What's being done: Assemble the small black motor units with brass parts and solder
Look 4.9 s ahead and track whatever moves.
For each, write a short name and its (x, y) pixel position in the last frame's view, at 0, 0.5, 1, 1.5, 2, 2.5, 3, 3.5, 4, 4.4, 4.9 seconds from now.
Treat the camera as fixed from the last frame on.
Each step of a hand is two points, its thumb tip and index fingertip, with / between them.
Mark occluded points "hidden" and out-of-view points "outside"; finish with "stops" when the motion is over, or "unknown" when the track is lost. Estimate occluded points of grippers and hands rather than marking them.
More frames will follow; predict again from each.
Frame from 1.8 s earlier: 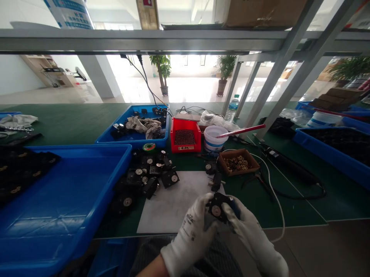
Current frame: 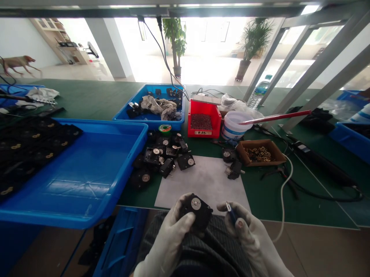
black motor unit housing: (197, 213) (194, 220) (196, 229) (196, 233) (199, 233) (197, 235) (195, 231) (195, 234) stops
blue connector tool with white cable: (232, 215) (227, 221) (217, 234) (215, 235) (213, 218) (215, 226) (218, 235) (216, 236) stops
left hand: (194, 214)/(193, 198) (196, 213)/(197, 202) (201, 232)/(201, 210) (195, 240)/(201, 209) (195, 241)/(202, 210) (194, 242)/(204, 213) (196, 233)/(199, 210) stops
right hand: (231, 213)/(218, 210) (226, 207)/(223, 216) (216, 218)/(218, 232) (213, 221)/(217, 235) (202, 244)/(203, 213) (201, 237)/(198, 224) (217, 221)/(210, 219) (216, 222)/(209, 222) (215, 222)/(207, 222) stops

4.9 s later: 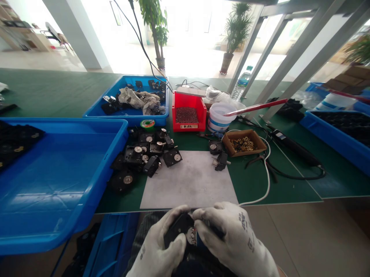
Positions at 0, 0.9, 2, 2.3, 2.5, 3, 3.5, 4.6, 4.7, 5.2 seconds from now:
black motor unit housing: (182, 233) (181, 227) (183, 242) (184, 237) (182, 232) (183, 235) (185, 237) (139, 211) (138, 212) (158, 210)
blue connector tool with white cable: (202, 233) (218, 205) (237, 164) stops
left hand: (185, 232)/(188, 208) (182, 221)/(181, 203) unknown
right hand: (201, 219)/(193, 218) (215, 200)/(213, 191) (174, 250)/(202, 245) (182, 239)/(199, 245) (188, 242)/(201, 249) (178, 250)/(197, 242) (198, 236)/(203, 236) (199, 169)/(200, 169) (193, 179)/(193, 178) (180, 222)/(173, 208)

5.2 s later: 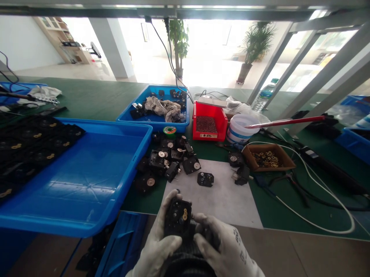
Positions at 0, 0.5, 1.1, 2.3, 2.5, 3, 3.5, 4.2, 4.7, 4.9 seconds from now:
black motor unit housing: (179, 218) (187, 218) (188, 220) (193, 228) (193, 228) (193, 229) (193, 229) (193, 228) (193, 227) (190, 226)
left hand: (178, 232)/(172, 195) (189, 235)/(182, 197) (192, 235)/(183, 198) (197, 237)/(196, 222) (196, 237)/(197, 223) (197, 238)/(197, 226) (197, 238)/(196, 228) (198, 235)/(188, 210) (201, 236)/(187, 204) (198, 236)/(183, 204)
right hand: (199, 234)/(192, 218) (202, 233)/(196, 221) (204, 232)/(197, 218) (211, 220)/(205, 207) (211, 222)/(204, 208) (210, 221)/(204, 207) (211, 220)/(205, 207) (212, 220)/(204, 208) (210, 219)/(201, 208) (208, 220)/(200, 209)

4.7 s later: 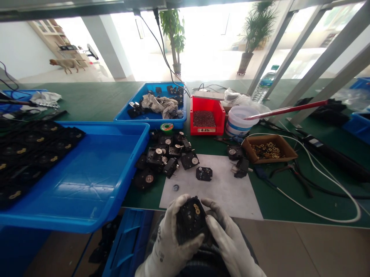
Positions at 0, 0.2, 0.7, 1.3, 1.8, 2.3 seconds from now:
black motor unit housing: (191, 220) (189, 219) (161, 219) (160, 215) (160, 211) (166, 215)
small grey gear: (176, 188) (176, 188) (176, 188) (177, 187) (165, 213) hidden
left hand: (198, 229)/(185, 198) (196, 229)/(181, 199) (166, 222)/(147, 198) (165, 222)/(147, 194) (171, 221)/(151, 194) (172, 224)/(160, 199)
right hand: (207, 212)/(200, 202) (206, 213)/(199, 203) (185, 191)/(180, 187) (178, 187)/(178, 185) (168, 217)/(163, 218) (171, 220)/(170, 218)

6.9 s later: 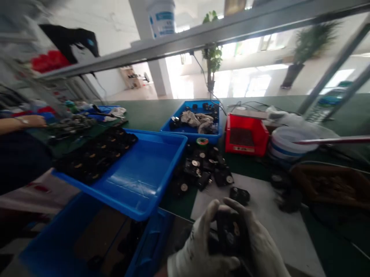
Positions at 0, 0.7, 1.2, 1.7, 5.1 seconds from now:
black motor unit housing: (230, 232) (236, 254) (231, 253) (238, 247) (297, 112)
left hand: (240, 274)/(216, 205) outside/(233, 271) (237, 264)/(222, 224) (230, 262)/(241, 254) (298, 111)/(292, 110)
right hand: (244, 209)/(226, 203) (257, 229)/(235, 218) (250, 222)/(230, 222) (261, 220)/(237, 212) unknown

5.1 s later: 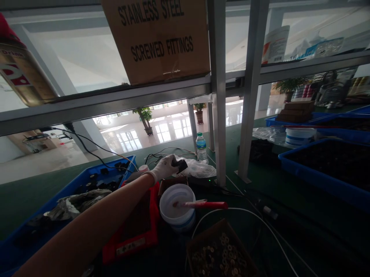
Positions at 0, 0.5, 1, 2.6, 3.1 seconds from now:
black motor unit housing: (180, 165) (176, 223) outside hidden hidden

